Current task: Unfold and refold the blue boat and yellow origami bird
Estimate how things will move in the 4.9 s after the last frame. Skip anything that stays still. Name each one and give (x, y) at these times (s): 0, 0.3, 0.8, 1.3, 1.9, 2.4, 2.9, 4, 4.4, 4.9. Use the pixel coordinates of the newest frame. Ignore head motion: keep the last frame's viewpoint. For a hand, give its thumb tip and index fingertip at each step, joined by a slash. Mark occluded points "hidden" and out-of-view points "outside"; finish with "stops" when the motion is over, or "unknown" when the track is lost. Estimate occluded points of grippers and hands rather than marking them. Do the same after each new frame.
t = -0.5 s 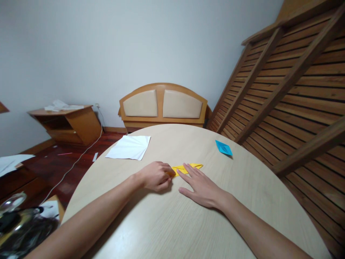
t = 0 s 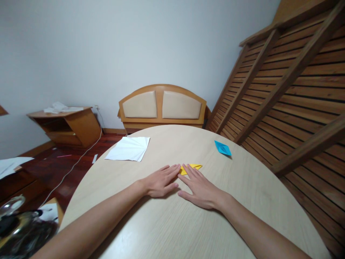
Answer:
yellow origami bird: (184, 170) (184, 171) (186, 169) (184, 172) (183, 176) (183, 176) (182, 176) (181, 178) (181, 176) (181, 162)
right hand: (178, 193)/(177, 173) (179, 191)/(182, 168) (189, 181)/(191, 166) (180, 184)/(181, 166) (186, 180)/(181, 175) (186, 179)/(182, 179) (185, 178)/(181, 177) (185, 176)/(181, 178) (186, 175)/(182, 175) (187, 164)/(194, 159)

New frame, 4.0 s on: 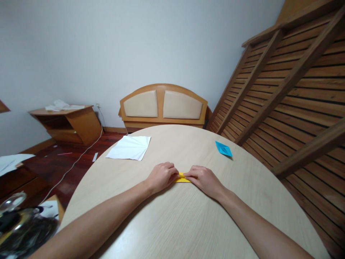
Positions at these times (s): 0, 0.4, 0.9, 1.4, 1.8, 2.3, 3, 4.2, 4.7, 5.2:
yellow origami bird: (182, 178) (182, 176) (182, 162) (183, 166) (184, 168) (183, 171) (181, 168) (184, 172) (184, 171) (182, 167)
left hand: (178, 175)/(177, 176) (177, 174)/(177, 177) (174, 165)/(175, 166) (183, 168)/(180, 168) (185, 172)/(180, 170) (184, 173)/(179, 172) (183, 171)/(180, 170) (185, 170)/(182, 166) (186, 174)/(181, 164) (185, 171)/(181, 173)
right hand: (186, 176)/(181, 178) (187, 175)/(183, 175) (188, 164)/(195, 159) (185, 169)/(187, 163) (184, 171)/(189, 171) (184, 173)/(185, 174) (185, 173)/(185, 174) (185, 170)/(189, 165) (186, 168)/(191, 163) (181, 173)/(185, 167)

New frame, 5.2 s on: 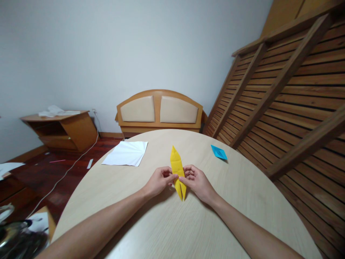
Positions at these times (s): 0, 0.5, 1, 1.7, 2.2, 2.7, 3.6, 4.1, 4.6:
yellow origami bird: (178, 172) (178, 171) (177, 170) (173, 167) (174, 168) (176, 171) (183, 187) (185, 191) (180, 178)
left hand: (181, 176)/(178, 178) (180, 174)/(176, 175) (178, 172)/(174, 173) (174, 166)/(171, 167) (177, 170)/(173, 170) (178, 172)/(174, 174) (186, 187)/(180, 187) (188, 192)/(180, 192) (182, 176)/(178, 178)
right hand: (177, 178)/(181, 172) (175, 184)/(179, 176) (175, 186)/(178, 175) (176, 184)/(182, 185) (176, 182)/(177, 174) (175, 185)/(180, 183) (183, 172)/(183, 173) (188, 165)/(186, 171) (179, 178)/(179, 168)

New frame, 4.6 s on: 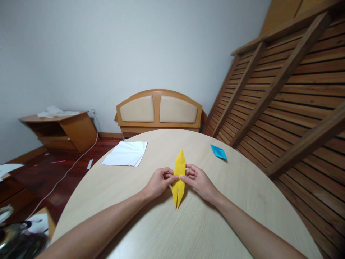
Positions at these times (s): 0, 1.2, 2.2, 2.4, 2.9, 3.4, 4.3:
left hand: (182, 176)/(177, 178) (178, 176)/(177, 176) (180, 177)/(174, 171) (180, 176)/(173, 171) (180, 175)/(173, 173) (179, 175)/(170, 175) (177, 175)/(177, 168)
right hand: (179, 178)/(179, 168) (181, 176)/(182, 175) (181, 178)/(184, 172) (180, 177)/(186, 170) (181, 174)/(185, 168) (180, 177)/(183, 167) (182, 176)/(180, 166)

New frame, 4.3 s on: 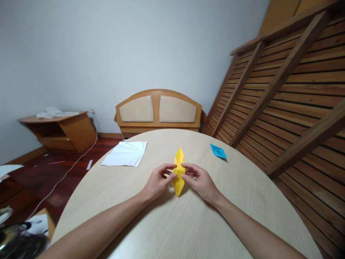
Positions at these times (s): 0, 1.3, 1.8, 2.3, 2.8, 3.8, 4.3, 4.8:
yellow origami bird: (179, 172) (180, 178) (182, 180) (181, 181) (181, 168) (183, 184) (183, 185) (175, 168)
left hand: (177, 175)/(177, 168) (178, 178)/(180, 178) (178, 178)/(179, 178) (178, 177)/(177, 178) (178, 173)/(173, 174) (183, 184)/(178, 186) (184, 186)/(178, 188) (176, 169)/(173, 171)
right hand: (181, 175)/(180, 165) (180, 178)/(179, 178) (180, 177)/(179, 176) (181, 176)/(181, 172) (179, 174)/(181, 164) (180, 176)/(182, 180) (184, 169)/(183, 173) (178, 175)/(182, 174)

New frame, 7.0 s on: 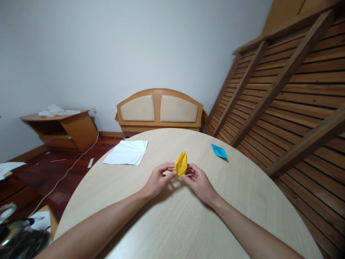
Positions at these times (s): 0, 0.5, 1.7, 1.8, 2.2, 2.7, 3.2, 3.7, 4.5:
yellow origami bird: (181, 165) (181, 166) (180, 174) stops
left hand: (178, 172)/(181, 169) (176, 172)/(175, 157) (178, 174)/(180, 177) (179, 174)/(180, 177) (179, 172)/(179, 174) (177, 173)/(175, 169) (177, 174)/(176, 170) (177, 174)/(177, 174) (177, 175)/(178, 174)
right hand: (180, 175)/(180, 169) (181, 172)/(180, 171) (181, 175)/(179, 175) (181, 175)/(179, 176) (182, 173)/(184, 167) (182, 173)/(184, 169) (182, 173)/(184, 171) (182, 175)/(181, 174) (184, 177)/(180, 178)

